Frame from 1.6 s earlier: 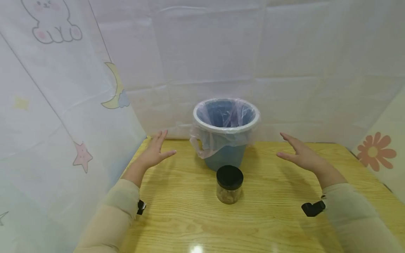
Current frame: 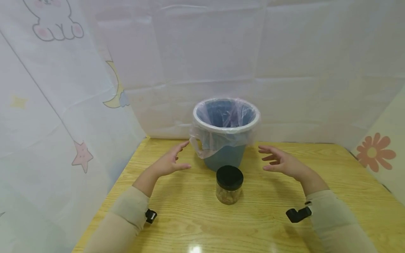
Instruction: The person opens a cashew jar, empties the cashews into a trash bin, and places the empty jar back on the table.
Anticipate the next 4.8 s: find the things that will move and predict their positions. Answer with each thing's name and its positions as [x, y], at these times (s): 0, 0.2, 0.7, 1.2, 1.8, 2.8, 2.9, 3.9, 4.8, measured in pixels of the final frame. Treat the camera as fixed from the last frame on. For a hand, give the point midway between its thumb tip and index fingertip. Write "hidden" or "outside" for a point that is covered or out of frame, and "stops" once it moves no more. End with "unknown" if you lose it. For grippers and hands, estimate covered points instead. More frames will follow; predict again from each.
left hand: [193, 154] [196, 155] [202, 159] [208, 163] [209, 167] [218, 173] [220, 173] [228, 180] [230, 182]
right hand: [266, 157] [265, 159] [260, 162] [255, 166] unknown

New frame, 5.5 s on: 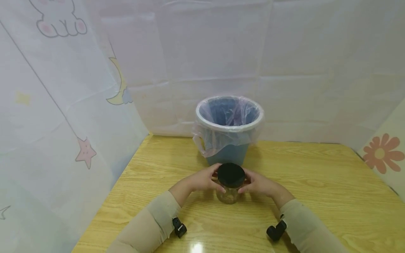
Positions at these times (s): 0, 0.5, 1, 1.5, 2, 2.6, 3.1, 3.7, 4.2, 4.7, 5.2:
clear cashew jar: [230, 190] [231, 188] [231, 184] [232, 182] [231, 180] [230, 179] [230, 177] stops
black jar lid: [231, 174] [231, 171] [232, 167] [232, 165] [232, 164] [230, 163] [231, 162] [231, 159] stops
left hand: [231, 180] [232, 177] [232, 173] [232, 170] [232, 169] [232, 169] [231, 168] [231, 165] stops
right hand: [239, 181] [240, 178] [241, 173] [242, 171] [243, 169] [242, 168] [242, 167] [243, 164] [241, 166] stops

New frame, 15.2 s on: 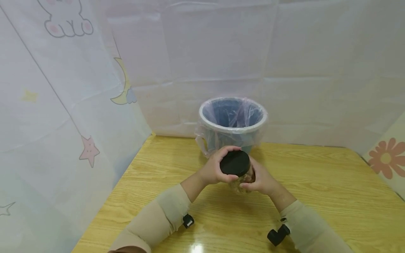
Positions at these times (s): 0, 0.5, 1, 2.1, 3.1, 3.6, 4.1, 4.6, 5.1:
left hand: [243, 164] [240, 157] [238, 157] [239, 163] [238, 161] [239, 162] [239, 164] [238, 161] [237, 158]

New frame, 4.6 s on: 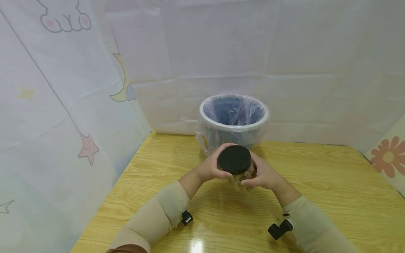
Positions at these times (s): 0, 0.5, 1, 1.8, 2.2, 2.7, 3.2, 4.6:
left hand: [239, 159] [238, 156] [237, 155] [233, 154] [236, 159] [238, 159] [236, 155] [235, 160]

